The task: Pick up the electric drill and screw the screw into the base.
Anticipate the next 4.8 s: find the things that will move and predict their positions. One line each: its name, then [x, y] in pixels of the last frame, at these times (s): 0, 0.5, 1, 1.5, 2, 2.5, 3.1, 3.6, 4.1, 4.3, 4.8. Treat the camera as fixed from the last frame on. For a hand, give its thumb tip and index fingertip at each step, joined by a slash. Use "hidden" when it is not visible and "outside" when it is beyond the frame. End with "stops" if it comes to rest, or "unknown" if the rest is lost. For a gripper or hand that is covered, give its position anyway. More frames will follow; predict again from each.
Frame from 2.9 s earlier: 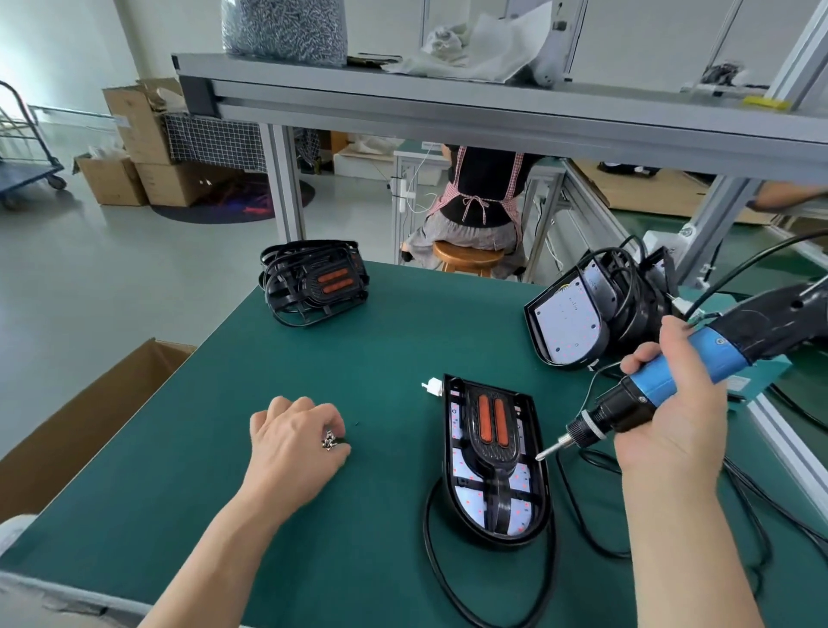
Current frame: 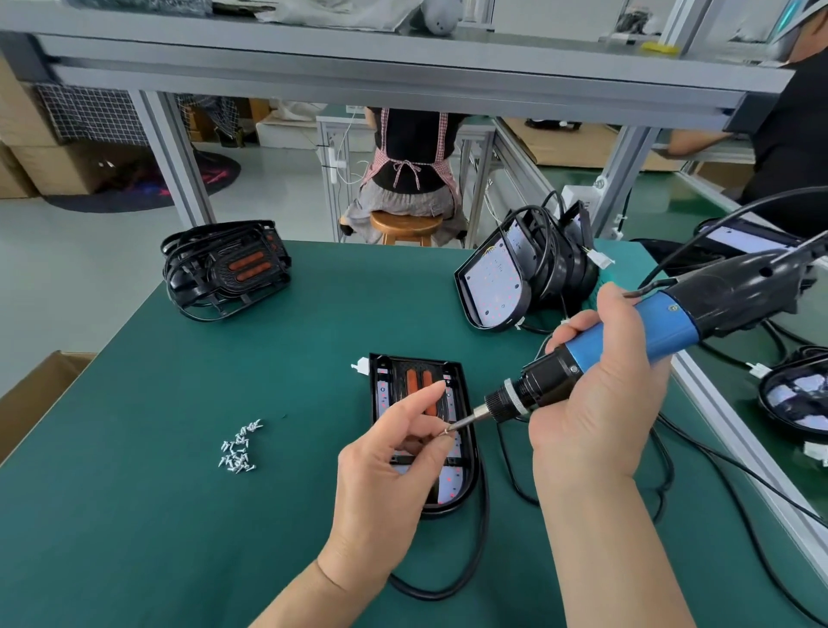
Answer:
blue and black electric screwdriver: hidden [624, 334] [574, 340] [550, 344] [533, 343] [549, 344] [554, 351] [561, 346] [537, 347] [526, 341] [525, 342]
small silver screw: [446, 430] [447, 438] [464, 450] [457, 458] [460, 458] [459, 459] [459, 461] [463, 453] hidden hidden hidden
left hand: [445, 438]/[444, 382] [454, 448]/[448, 391] [423, 413]/[374, 388] [427, 419]/[384, 395] [432, 421]/[388, 393] [431, 422]/[397, 404] stops

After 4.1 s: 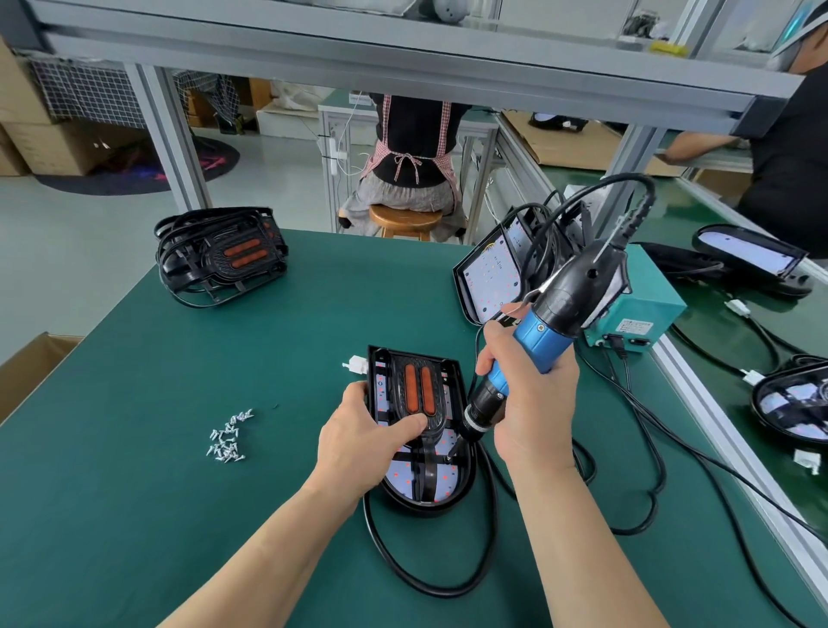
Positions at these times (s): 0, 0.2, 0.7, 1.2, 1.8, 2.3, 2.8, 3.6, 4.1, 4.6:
blue and black electric screwdriver: [536, 343] [525, 337] [523, 337] [521, 343] [578, 333] [586, 362] [570, 366] [595, 378] [624, 352] [614, 361]
black lamp assembly with orange strips and cable: [420, 427] [422, 428] [421, 426] [423, 430] [422, 443] [414, 469] stops
left hand: [424, 415]/[390, 394] [425, 415]/[392, 393] [424, 414]/[390, 392] [427, 417]/[393, 396] [428, 422]/[396, 405] [310, 399]/[315, 398] [234, 446]/[237, 450] [218, 423]/[218, 432] [410, 481]/[407, 459] [414, 477]/[410, 454]
right hand: [489, 327]/[507, 314] [472, 330]/[488, 309] [467, 330]/[487, 325] [468, 339]/[483, 335] [546, 298]/[553, 288] [587, 309]/[572, 330] [568, 310]/[554, 328] [592, 323]/[582, 337] [647, 278]/[601, 301] [635, 294]/[603, 312]

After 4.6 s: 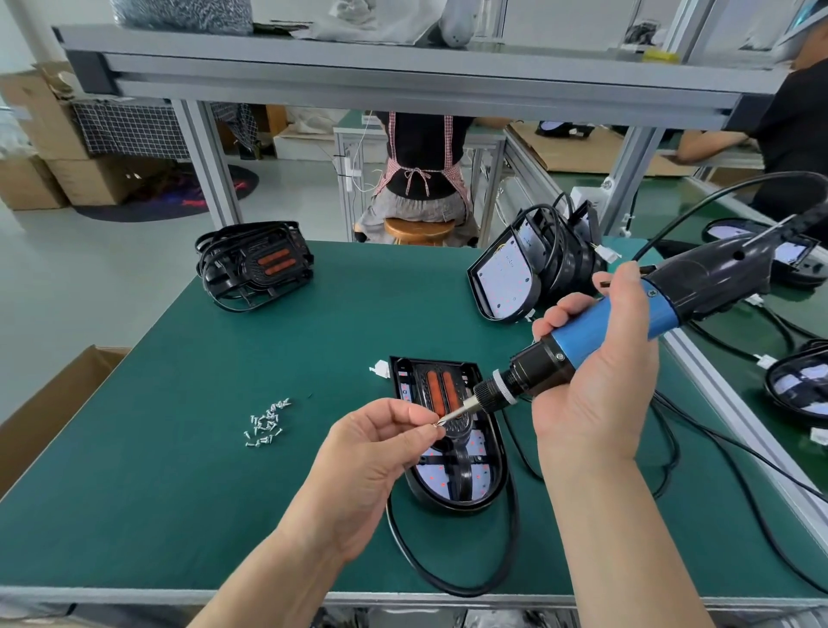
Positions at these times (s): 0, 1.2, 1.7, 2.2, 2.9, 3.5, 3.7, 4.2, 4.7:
blue and black electric screwdriver: [611, 324] [570, 321] [536, 320] [516, 299] [494, 306] [491, 309] [490, 308] [492, 309] [496, 311]
black lamp assembly with orange strips and cable: [448, 433] [448, 433] [448, 433] [445, 400] stops
small silver screw: [439, 423] [437, 436] [432, 425] [427, 413] [422, 420] stops
left hand: [441, 437]/[437, 420] [400, 493]/[384, 446] [375, 412]/[384, 416] [406, 382]/[416, 378] [399, 390]/[404, 412] [401, 388]/[397, 414] [400, 389]/[395, 415] [400, 389]/[393, 412] [399, 389]/[402, 409]
right hand: [623, 263]/[599, 284] [556, 277]/[560, 291] [514, 275]/[523, 291] [486, 266]/[495, 277] [461, 273]/[471, 285] stops

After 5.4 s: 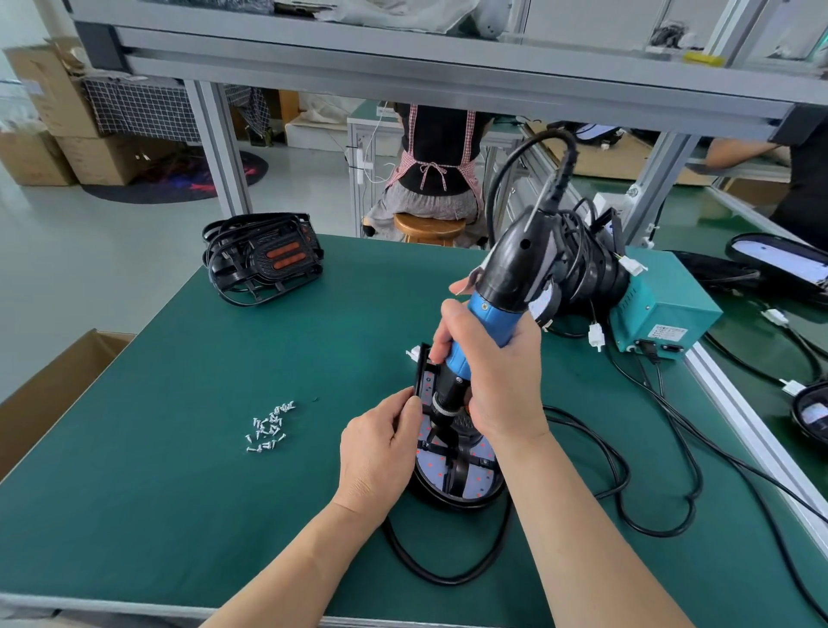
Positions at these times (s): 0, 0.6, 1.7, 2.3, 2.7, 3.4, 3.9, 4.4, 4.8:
blue and black electric screwdriver: [489, 324] [483, 331] [605, 333] [599, 355] [617, 347] [632, 331] [619, 326] [606, 346] [592, 328]
black lamp assembly with orange strips and cable: [459, 425] [456, 425] [449, 441] stops
small silver screw: hidden hidden hidden hidden [400, 382] [442, 395] [436, 395] [440, 388] [430, 379]
left hand: [410, 398]/[407, 422] [406, 397]/[399, 427] [308, 393]/[309, 375] [264, 394]/[281, 389] [395, 387]/[397, 383] [447, 404]/[445, 392] [434, 402]/[433, 395] [434, 393]/[441, 386] [430, 397]/[408, 357]
right hand: [445, 305]/[457, 294] [437, 319]/[453, 322] [588, 284]/[597, 303] [588, 307]/[590, 322] [611, 295]/[604, 309] [627, 275]/[622, 287] [612, 272]/[611, 287] [599, 297]/[594, 311] [579, 285]/[578, 296]

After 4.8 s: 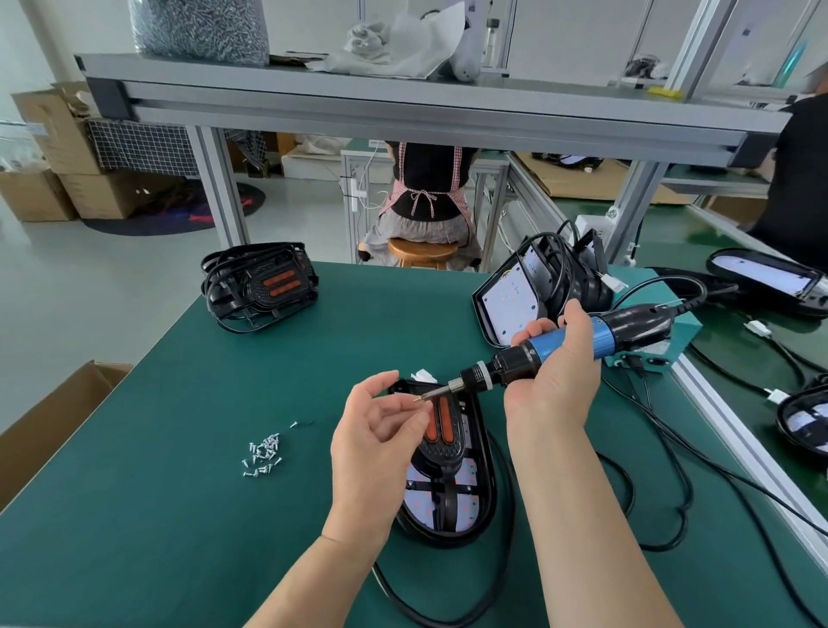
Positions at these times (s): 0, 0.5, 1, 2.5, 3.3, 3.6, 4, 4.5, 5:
blue and black electric screwdriver: [572, 343] [523, 289] [481, 289] [464, 293] [571, 338] [576, 386] [580, 401] [588, 410] [588, 410]
small silver screw: [420, 398] [418, 382] [399, 389] [398, 393] hidden hidden hidden hidden hidden
left hand: [421, 415]/[398, 376] [429, 408]/[390, 405] [423, 408]/[403, 414] [422, 412]/[404, 413] [426, 414]/[399, 411] [430, 413]/[403, 418] [421, 417]/[409, 415] [411, 418]/[408, 411] [391, 412]/[405, 409]
right hand: [557, 303]/[558, 314] [503, 254]/[512, 269] [458, 259]/[465, 272] [434, 274]/[448, 285] [546, 309]/[555, 323] [550, 385]/[575, 387] [557, 404]/[601, 385] [495, 465]/[501, 472] [441, 487]/[442, 454]

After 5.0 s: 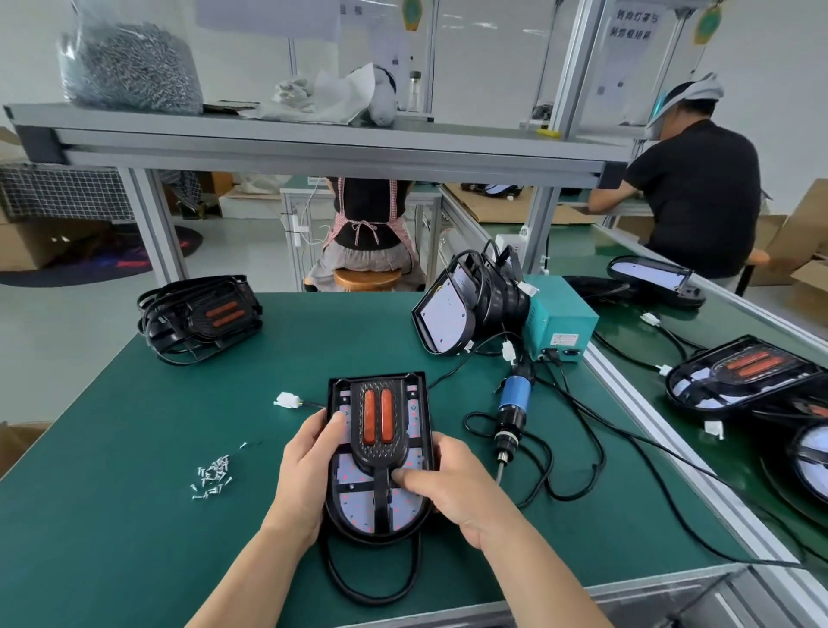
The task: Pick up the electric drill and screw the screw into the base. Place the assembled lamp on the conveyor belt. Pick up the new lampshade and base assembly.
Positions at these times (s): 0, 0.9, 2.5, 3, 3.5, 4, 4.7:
black lamp assembly with orange strips and cable: [378, 453] [803, 344] hidden hidden [738, 420] stops
black lamp base with white panel: [442, 315] [442, 315] [442, 315] [442, 315] [442, 315] [443, 312] [401, 309]
left hand: [343, 415]/[357, 412] [336, 421]/[353, 429] [346, 423]/[365, 429] [348, 421]/[368, 427] [355, 424]/[375, 430] [359, 429]/[376, 437] [348, 412]/[363, 412]
right hand: [393, 477]/[393, 448] [752, 376]/[780, 365] unknown

